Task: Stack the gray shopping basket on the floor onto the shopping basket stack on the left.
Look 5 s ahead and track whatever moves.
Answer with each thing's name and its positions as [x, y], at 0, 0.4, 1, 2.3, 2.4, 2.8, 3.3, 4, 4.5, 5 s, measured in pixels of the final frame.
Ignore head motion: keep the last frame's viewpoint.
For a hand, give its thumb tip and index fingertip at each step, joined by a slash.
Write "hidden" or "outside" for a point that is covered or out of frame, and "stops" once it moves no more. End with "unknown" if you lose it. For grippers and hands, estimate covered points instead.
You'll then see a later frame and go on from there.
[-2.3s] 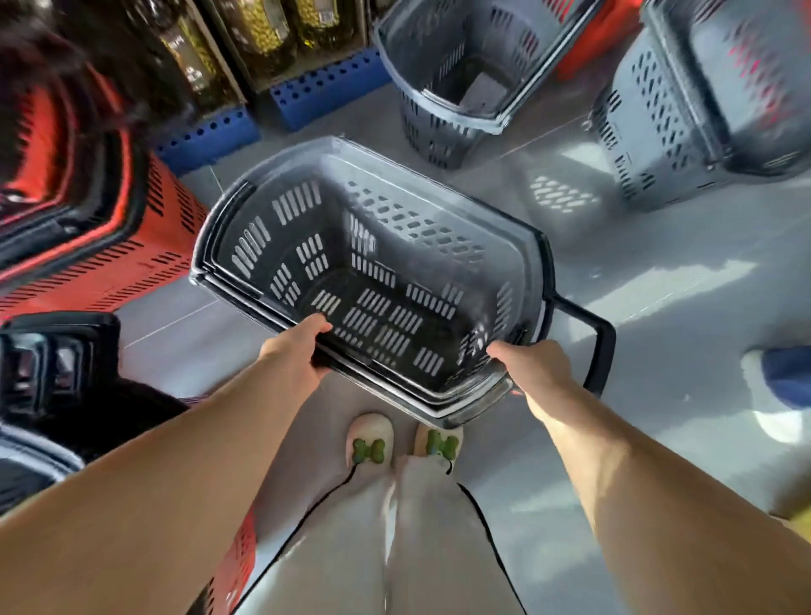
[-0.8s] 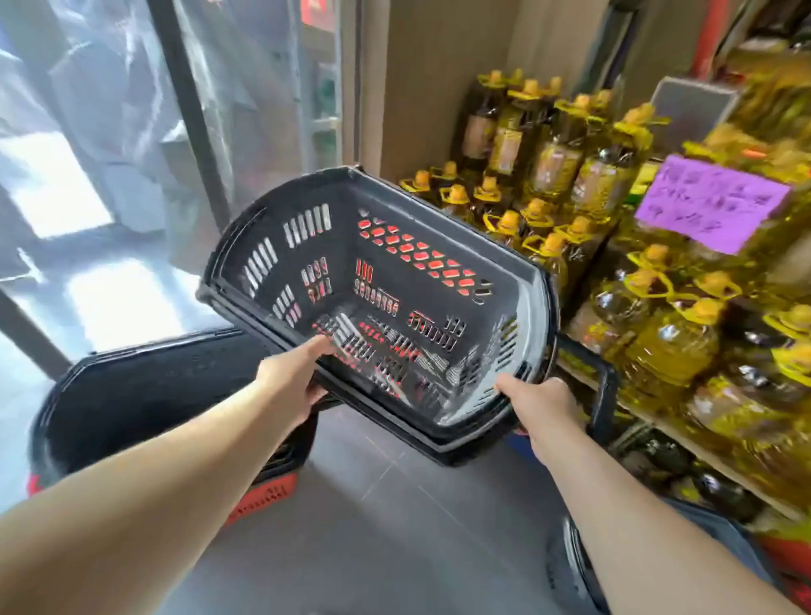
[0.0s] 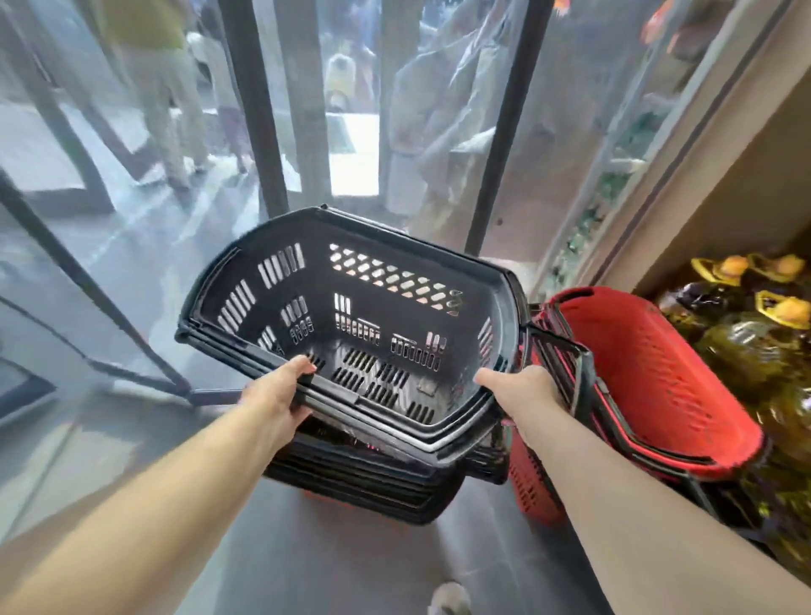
gray shopping basket: [359, 335] [365, 359] [348, 401] stops
left hand: [316, 365]/[304, 367] [341, 389]/[335, 394] [372, 376]/[371, 375] outside outside unknown
right hand: [469, 372]/[490, 388] [465, 370]/[489, 380] [469, 361]/[474, 355] unknown

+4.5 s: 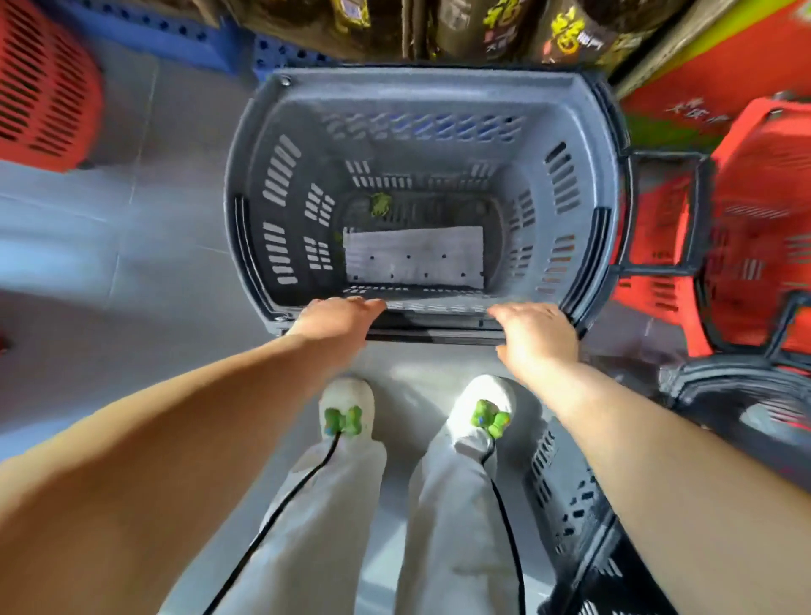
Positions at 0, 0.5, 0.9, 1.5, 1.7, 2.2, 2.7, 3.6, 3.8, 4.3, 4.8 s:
gray shopping basket with paper inside: [424, 209] [273, 188] [269, 191] [229, 203] [53, 160] hidden hidden hidden hidden hidden hidden
left hand: [356, 332]/[375, 298] [212, 295]/[166, 317] [256, 278]/[253, 298] [181, 286]/[171, 306] outside unknown
right hand: [505, 333]/[487, 300] [300, 326]/[311, 296] [392, 227]/[452, 229] [408, 240]/[451, 240] [406, 220]/[470, 212] unknown

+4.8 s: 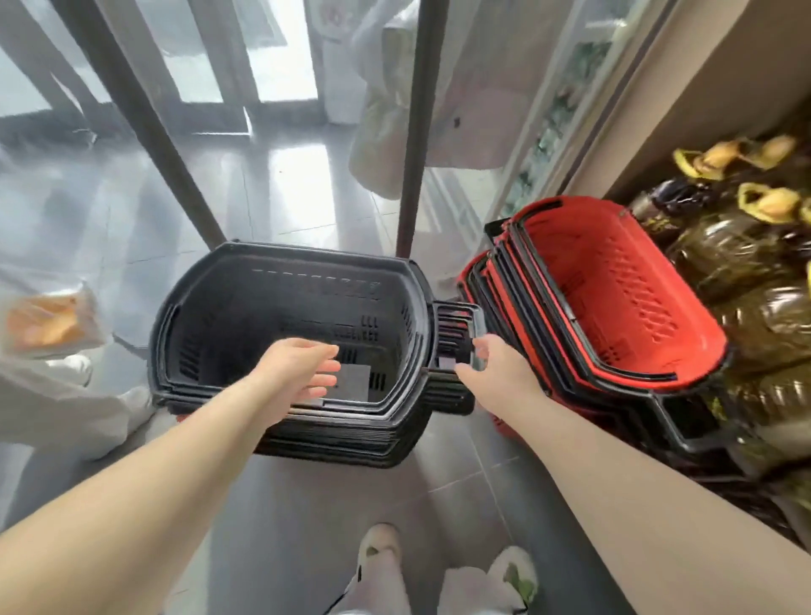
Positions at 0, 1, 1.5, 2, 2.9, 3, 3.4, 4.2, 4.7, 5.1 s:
left hand: [335, 347]/[334, 352] outside outside outside outside outside outside outside outside outside
right hand: [455, 363]/[473, 340] outside outside outside outside outside outside outside outside outside

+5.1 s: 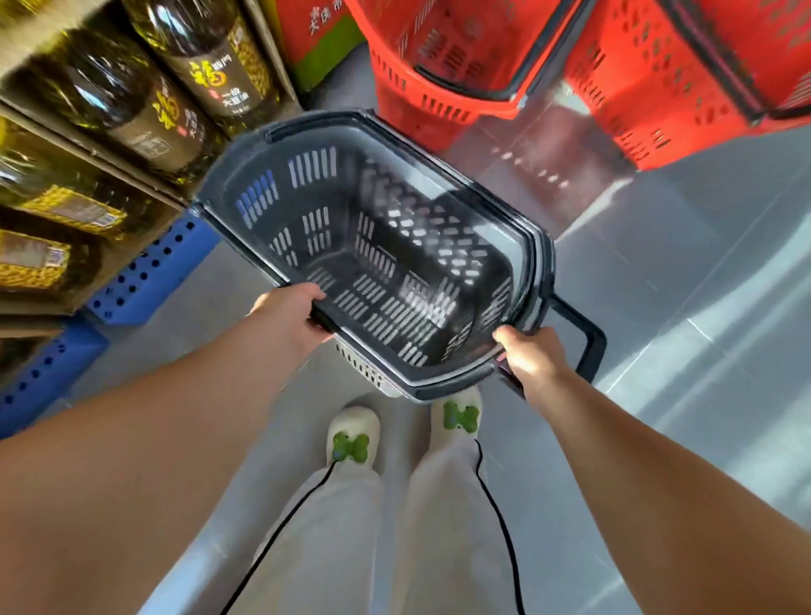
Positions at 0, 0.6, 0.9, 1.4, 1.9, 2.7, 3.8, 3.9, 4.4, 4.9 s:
gray shopping basket: [378, 254] [56, 293] hidden hidden hidden hidden hidden hidden hidden hidden
left hand: [327, 300]/[322, 294] outside unknown
right hand: [498, 331]/[503, 347] [501, 341]/[532, 366] [420, 56]/[479, 23] unknown

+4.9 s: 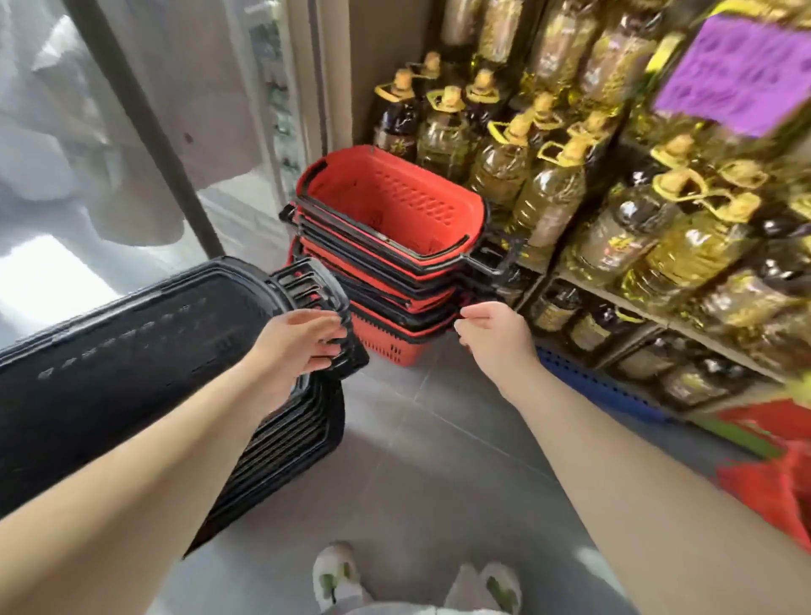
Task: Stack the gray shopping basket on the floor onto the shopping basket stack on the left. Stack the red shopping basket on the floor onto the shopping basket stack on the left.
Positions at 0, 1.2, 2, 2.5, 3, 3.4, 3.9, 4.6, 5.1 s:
red shopping basket: [773, 488] [773, 488] [773, 488] outside [743, 483] [686, 463] [668, 464] [775, 472] outside
left hand: [338, 319]/[342, 317] outside outside [810, 538]/[799, 540] [705, 491]/[693, 492] [663, 485]/[663, 500] [686, 506]/[679, 511] [801, 516]/[800, 515] outside
right hand: [455, 322]/[457, 312] outside outside outside [801, 571]/[797, 546] [708, 526]/[698, 506] [786, 542]/[801, 564] outside outside

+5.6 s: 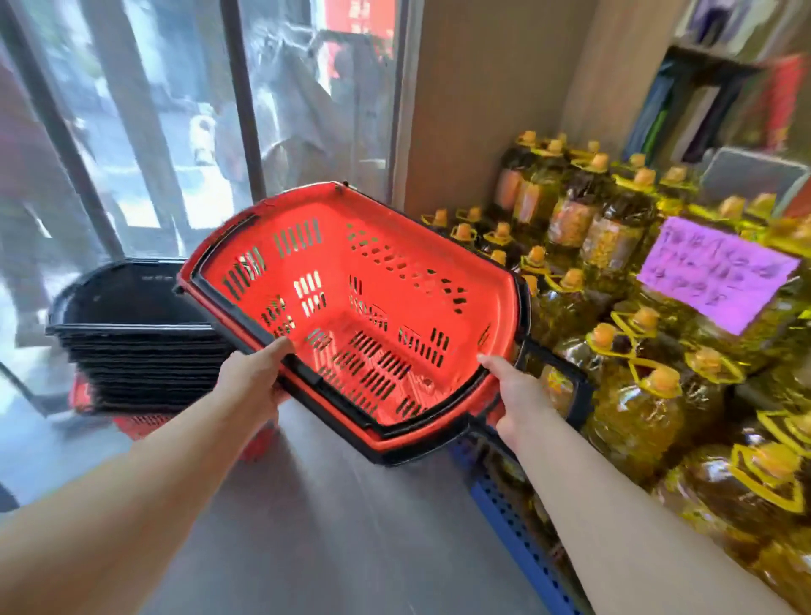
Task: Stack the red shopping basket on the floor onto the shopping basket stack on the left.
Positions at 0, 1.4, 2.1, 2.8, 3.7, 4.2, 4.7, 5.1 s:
red shopping basket: [357, 320] [143, 200] [139, 253] [182, 247] hidden hidden hidden hidden
left hand: [294, 345]/[278, 345] [108, 235]/[93, 242] [136, 307]/[129, 318] [326, 285]/[329, 285] outside unknown
right hand: [471, 355]/[472, 360] [232, 216]/[235, 218] [236, 284]/[248, 280] [373, 316]/[383, 310] outside unknown

